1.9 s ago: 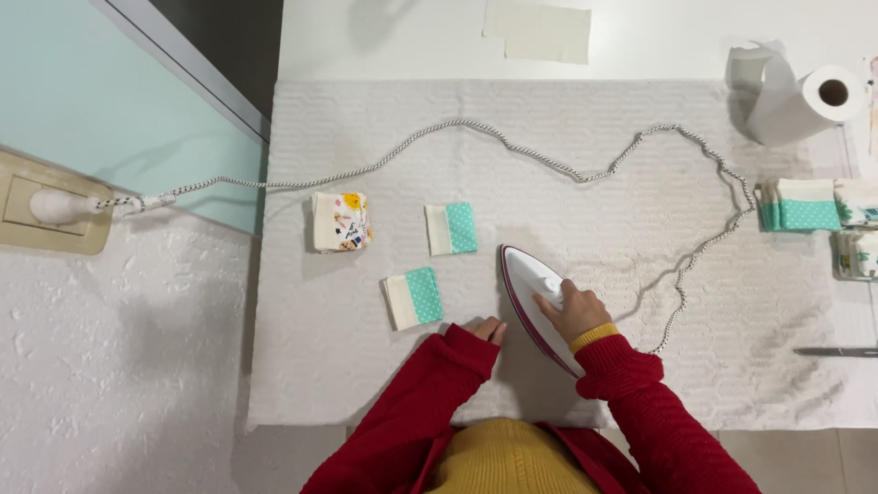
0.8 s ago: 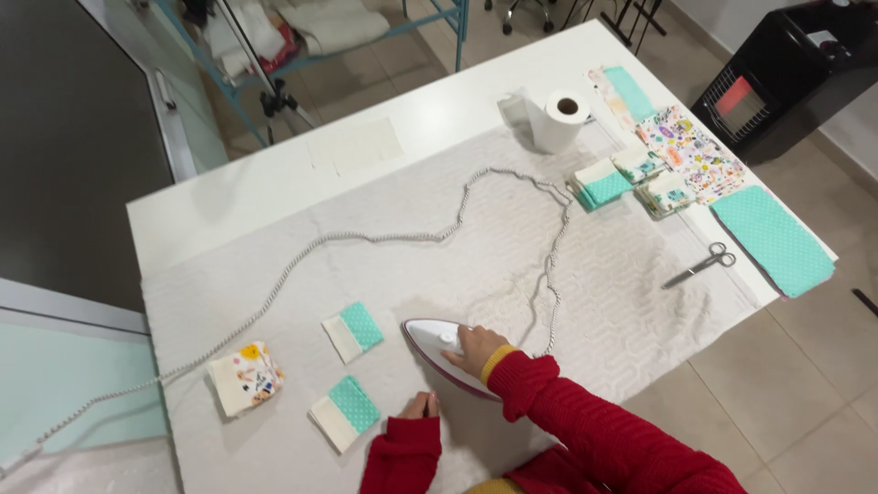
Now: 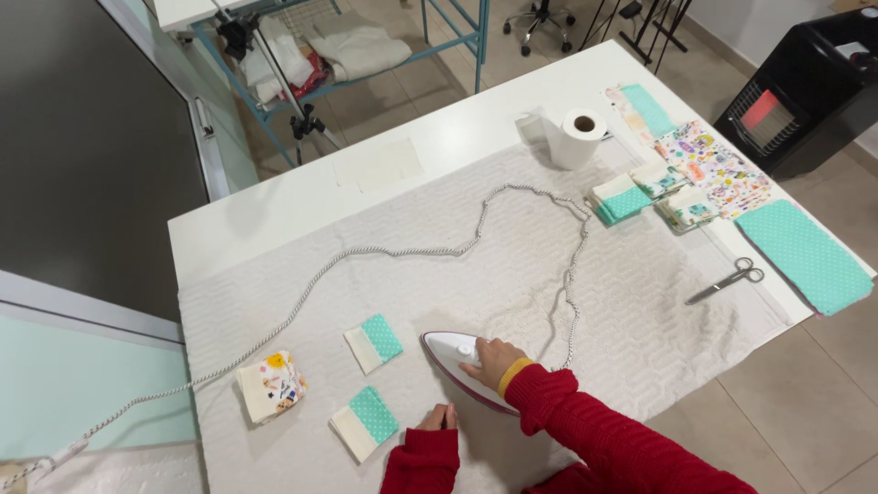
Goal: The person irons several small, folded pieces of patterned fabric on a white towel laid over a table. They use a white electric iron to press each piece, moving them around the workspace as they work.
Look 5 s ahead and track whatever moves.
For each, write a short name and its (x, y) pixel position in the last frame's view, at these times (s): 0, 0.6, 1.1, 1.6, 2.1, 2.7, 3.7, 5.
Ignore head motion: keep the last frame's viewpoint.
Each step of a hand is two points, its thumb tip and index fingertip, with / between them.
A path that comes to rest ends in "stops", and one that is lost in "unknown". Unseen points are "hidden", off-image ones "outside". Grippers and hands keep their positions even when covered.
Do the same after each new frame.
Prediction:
white and magenta electric iron: (471, 368) (477, 364) (490, 359) (472, 350) (488, 352) (466, 375) (531, 348) (463, 368)
left hand: (449, 404)/(450, 414) (450, 411)/(451, 415) (477, 409)/(456, 369) (474, 408)/(456, 370) (473, 409)/(456, 372) (448, 424)/(434, 402) (461, 368)/(443, 355) (449, 422)/(447, 410)
right hand: (462, 365)/(484, 351) (466, 359)/(490, 353) (481, 354)/(507, 347) (463, 345)/(489, 335) (478, 347)/(502, 340) (456, 372)/(483, 359) (519, 339)/(545, 338) (452, 362)/(474, 349)

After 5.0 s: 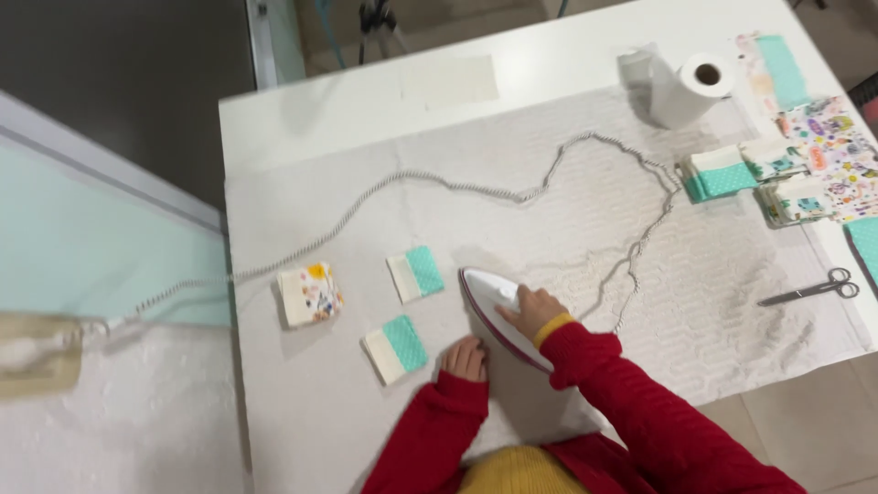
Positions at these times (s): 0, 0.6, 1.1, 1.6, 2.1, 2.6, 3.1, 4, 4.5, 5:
white and magenta electric iron: (506, 316) (507, 311) (519, 309) (564, 300) (571, 301) (571, 300) (569, 300) (486, 322) (485, 312) (484, 302)
folded teal dotted and cream fabric piece: hidden hidden (484, 326) (501, 317) (458, 330) (400, 352) (390, 352) stops
folded teal dotted and cream fabric piece: (414, 273) (414, 273) (414, 273) (414, 273) (414, 273) (414, 273) (417, 280) hidden hidden (460, 316)
left hand: (479, 362)/(480, 351) (481, 358)/(482, 350) (483, 314)/(464, 300) (483, 315)/(469, 310) (454, 332)/(439, 316) (379, 361)/(370, 346) (404, 273)/(393, 266) (460, 356)/(458, 341) (466, 356)/(466, 340) (468, 359)/(473, 337)
right hand: (498, 308)/(521, 300) (497, 302)/(522, 300) (508, 299)/(537, 300) (557, 284)/(580, 289) (561, 285)/(589, 289) (561, 286)/(590, 289) (559, 286)/(584, 290) (476, 316)/(500, 303) (476, 310)/(502, 300) (476, 296)/(503, 290)

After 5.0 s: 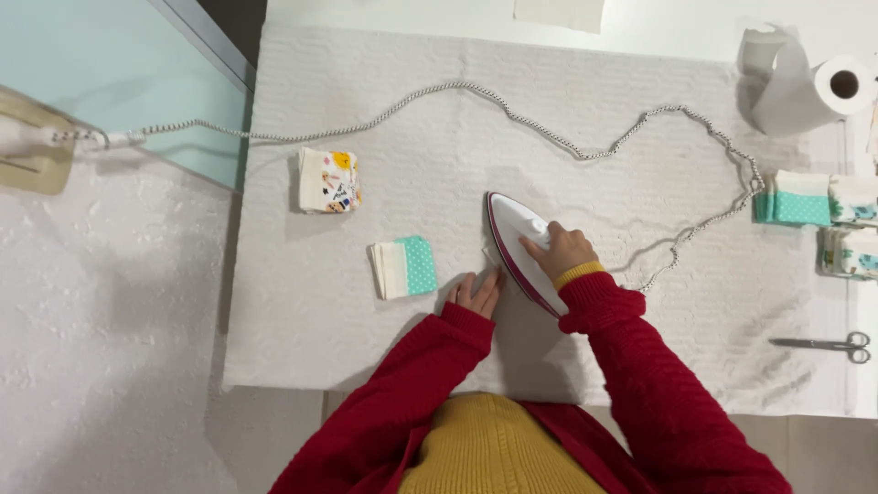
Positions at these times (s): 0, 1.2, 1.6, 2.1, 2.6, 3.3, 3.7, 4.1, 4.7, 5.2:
white and magenta electric iron: (527, 250) (551, 250) (592, 291) (602, 279) (540, 277) (542, 260) (556, 254) (560, 253) (560, 255) (574, 278)
folded teal dotted and cream fabric piece: (491, 255) (516, 265) (535, 269) (541, 274) (547, 280) stops
left hand: (485, 300)/(497, 280) (495, 277)/(500, 256) (518, 266)/(505, 246) (514, 303)/(519, 289) (493, 307)/(497, 294) (499, 297)/(505, 285) (500, 311)/(521, 275) (491, 314)/(522, 280) (491, 312)/(520, 279) (484, 308)/(517, 281)
right hand: (523, 242)/(550, 245) (546, 239)/(573, 246) (591, 278)/(614, 283) (603, 271)/(628, 277) (538, 263)/(560, 267) (535, 258)/(563, 260) (552, 251)/(574, 258) (555, 246)/(576, 254) (555, 245)/(577, 257) (574, 263)/(601, 273)

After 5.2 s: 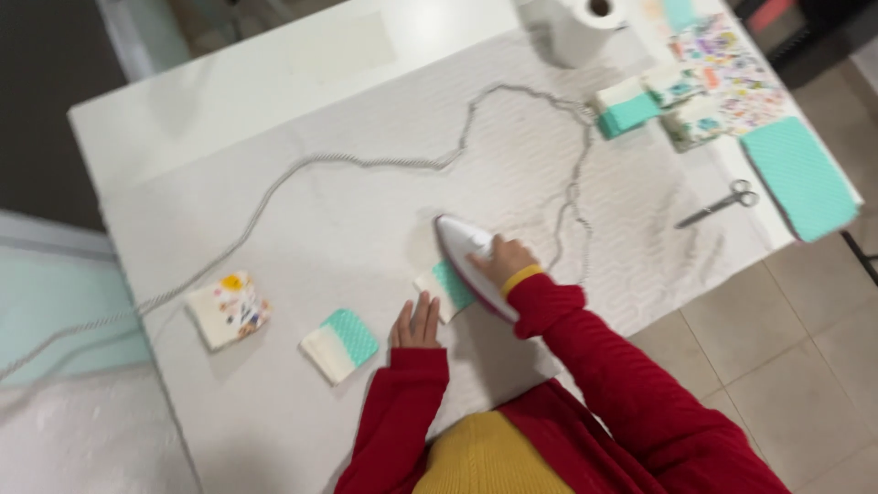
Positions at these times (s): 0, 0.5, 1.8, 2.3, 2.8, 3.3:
white and magenta electric iron: (477, 266) (442, 291) (506, 266) stops
folded teal dotted and cream fabric piece: (446, 288) hidden (365, 329) (336, 342) stops
left hand: (421, 336)/(432, 297) (414, 328)/(412, 309) (361, 325)/(351, 313) (328, 344)/(317, 332) (334, 347)/(309, 330) (321, 346)/(305, 333)
right hand: (469, 255)/(498, 249) (436, 286)/(463, 278) (501, 254)/(527, 254) stops

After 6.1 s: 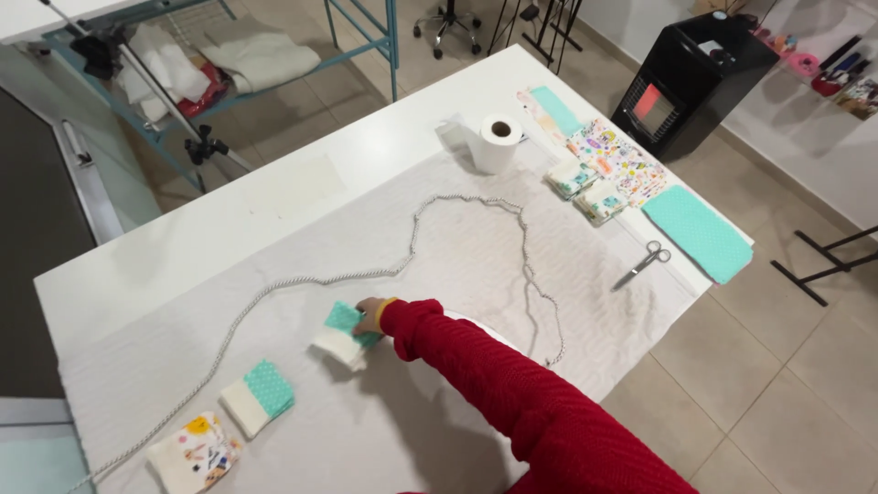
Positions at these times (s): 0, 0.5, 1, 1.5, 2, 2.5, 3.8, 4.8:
white and magenta electric iron: hidden (478, 353) (478, 353) (470, 362) (459, 403) (394, 422) (383, 424) (377, 442)
folded teal dotted and cream fabric piece: hidden hidden (361, 401) (403, 420) (394, 422) hidden hidden hidden
right hand: (350, 334)/(354, 311) (367, 326)/(369, 308) (362, 388)/(363, 373) (471, 345)/(475, 318) (451, 400)/(472, 381) (386, 422)/(413, 404) (374, 434)/(402, 414) (370, 447)/(399, 423)

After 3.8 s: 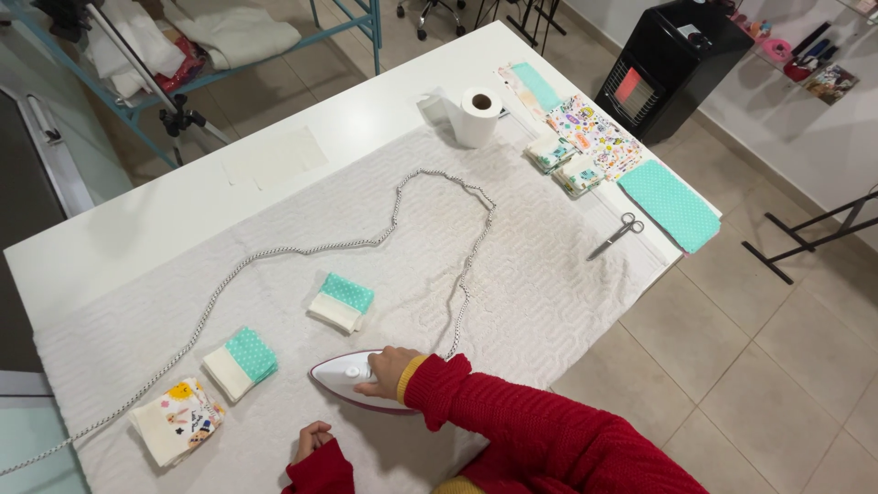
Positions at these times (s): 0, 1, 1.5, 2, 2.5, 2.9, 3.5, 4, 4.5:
white and magenta electric iron: (365, 380) (360, 397) (367, 401) (371, 404) (375, 402) (381, 406) (388, 393) (394, 389) (423, 380)
left hand: (326, 431)/(324, 426) (321, 434)/(321, 429) (307, 441)/(301, 436) (310, 432)/(301, 427) (320, 438)/(317, 432) (318, 438)/(316, 432) (318, 436)/(314, 429) (375, 425)/(366, 414) (374, 424)/(367, 415)
right hand: (356, 391)/(384, 374) (352, 404)/(380, 383) (351, 402)/(377, 380) (357, 403)/(383, 379) (368, 402)/(393, 379) (375, 407)/(401, 384) (382, 391)/(409, 372) (388, 388)/(416, 368) (416, 380)/(443, 362)

